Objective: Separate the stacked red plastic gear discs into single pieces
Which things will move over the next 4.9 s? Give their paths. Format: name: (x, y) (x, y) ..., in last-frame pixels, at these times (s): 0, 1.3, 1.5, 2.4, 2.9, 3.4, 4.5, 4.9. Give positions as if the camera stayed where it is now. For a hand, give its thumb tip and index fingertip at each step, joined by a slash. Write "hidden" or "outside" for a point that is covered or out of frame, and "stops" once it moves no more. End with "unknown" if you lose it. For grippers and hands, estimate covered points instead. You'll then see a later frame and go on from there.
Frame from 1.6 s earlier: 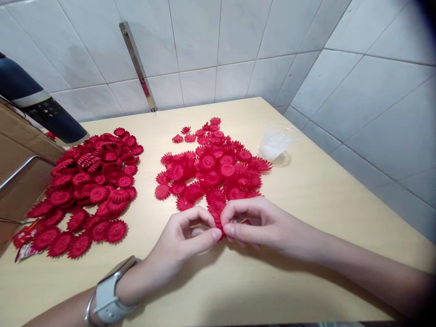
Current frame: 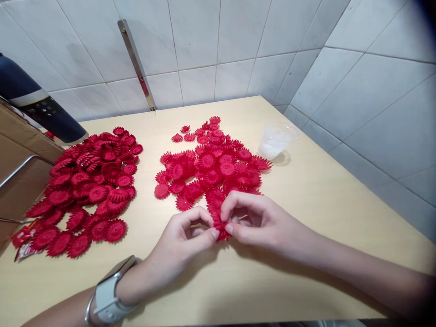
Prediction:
stack of red gear discs: (221, 228) (207, 225) (207, 224) (208, 222) (214, 219) (215, 222) stops
left hand: (222, 231)/(220, 236) (215, 219)/(212, 227) (216, 219)/(211, 228) (216, 221)/(216, 225) (215, 225)/(212, 227) (219, 227)/(219, 231) (220, 225)/(216, 229) (219, 223)/(223, 232)
right hand: (228, 233)/(230, 228) (235, 208)/(244, 213) (237, 206)/(247, 211) (231, 199)/(240, 207) (218, 218)/(228, 223) (217, 225)/(219, 230) (218, 226)/(223, 229) (219, 222)/(224, 227)

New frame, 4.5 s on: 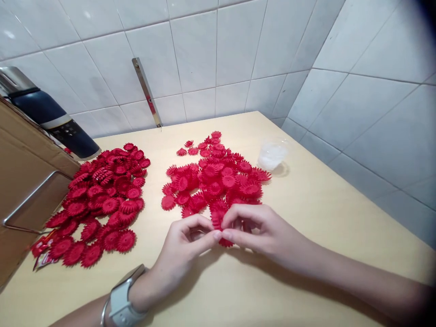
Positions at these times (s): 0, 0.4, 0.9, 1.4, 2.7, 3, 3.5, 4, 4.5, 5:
red gear disc: hidden hidden hidden hidden hidden hidden hidden hidden (227, 215) (246, 184)
right hand: (221, 234)/(226, 237) (223, 230)/(227, 235) (221, 234)/(228, 235) (221, 226)/(227, 234) (243, 193)/(251, 202) (241, 191)/(248, 188) (222, 235)/(229, 240) (226, 233)/(230, 240) (233, 214)/(239, 224) (251, 178)/(252, 181)

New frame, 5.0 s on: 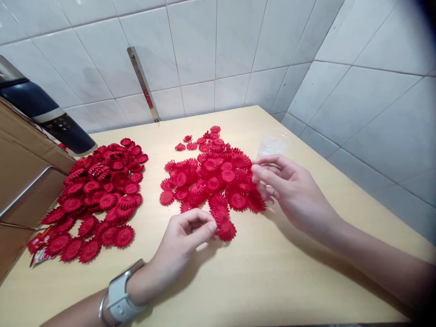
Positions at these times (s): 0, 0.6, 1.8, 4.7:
left hand: (220, 223)/(219, 232) (223, 229)/(223, 234) (220, 228)/(217, 231) (188, 256)/(188, 247)
right hand: (251, 172)/(252, 175) (222, 232)/(229, 237) (243, 184)/(248, 194) (239, 196)/(238, 207)

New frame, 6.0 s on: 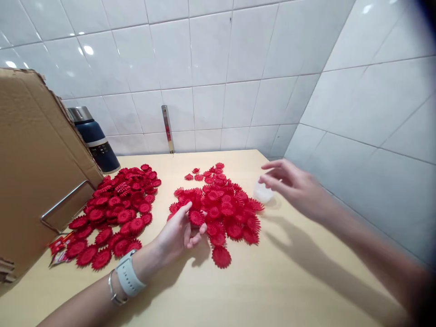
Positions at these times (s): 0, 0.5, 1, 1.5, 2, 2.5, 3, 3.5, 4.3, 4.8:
stack of red gear discs: (196, 219) (232, 193) (224, 182) (209, 164) (208, 168) (187, 150) (175, 142) (164, 136) (159, 132) (127, 121)
pile of loose red gear discs: (221, 205) (221, 205) (221, 205) (221, 205) (221, 205) (214, 199) (208, 174) (200, 168) (210, 174) (214, 169)
left hand: (196, 204)/(206, 218) (253, 197)/(248, 191) (237, 186)/(233, 175) (218, 169)/(214, 157) (218, 176)/(217, 166) (194, 155)/(191, 144) (184, 149)/(180, 135) (173, 143)/(170, 129) (166, 136)/(164, 123) (135, 127)/(130, 112)
right hand: (260, 177)/(259, 178) (265, 163)/(262, 176) (235, 183)/(224, 180) (222, 166)/(209, 159) (224, 168)/(212, 171) (212, 269)/(191, 214) (198, 187)/(198, 173) (165, 234)/(161, 212) (186, 160)/(186, 154) (168, 166)/(169, 161)

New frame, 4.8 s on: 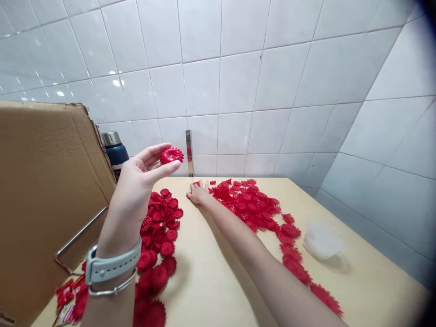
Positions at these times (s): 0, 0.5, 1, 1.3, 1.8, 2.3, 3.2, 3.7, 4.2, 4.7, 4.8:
stack of red gear discs: (172, 156) (205, 169) (213, 224) (213, 230) (217, 241) (255, 246) (264, 222) (269, 210) (260, 210) (254, 217) (253, 219)
pile of loose red gear discs: (249, 203) (249, 203) (249, 203) (249, 203) (237, 198) (257, 195) stops
left hand: (182, 164)/(174, 146) (221, 178)/(209, 162) (226, 236)/(216, 214) (227, 242)/(215, 218) (229, 254)/(220, 231) (264, 258)/(255, 234) (244, 202)/(246, 203) (244, 201)/(246, 204) (245, 204)/(248, 207) (265, 220)/(271, 226) (268, 221)/(275, 228)

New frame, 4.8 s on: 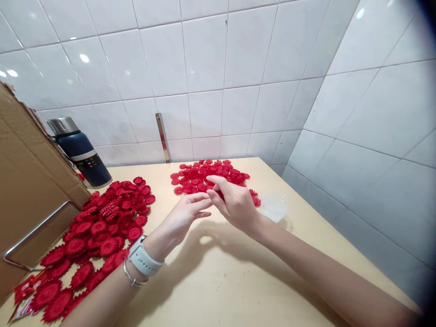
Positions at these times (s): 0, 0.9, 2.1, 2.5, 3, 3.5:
stack of red gear discs: (210, 198) (197, 213) (192, 212) (191, 216) (194, 210) hidden
left hand: (215, 199)/(221, 205) (196, 194)/(200, 203) (199, 190)/(197, 208) (196, 187)/(194, 210) (198, 189)/(199, 201) (203, 191)/(234, 188)
right hand: (209, 188)/(206, 180) (211, 185)/(207, 176) (219, 176)/(216, 167) (219, 178)/(217, 168) (217, 181)/(211, 172) (202, 195)/(196, 165)

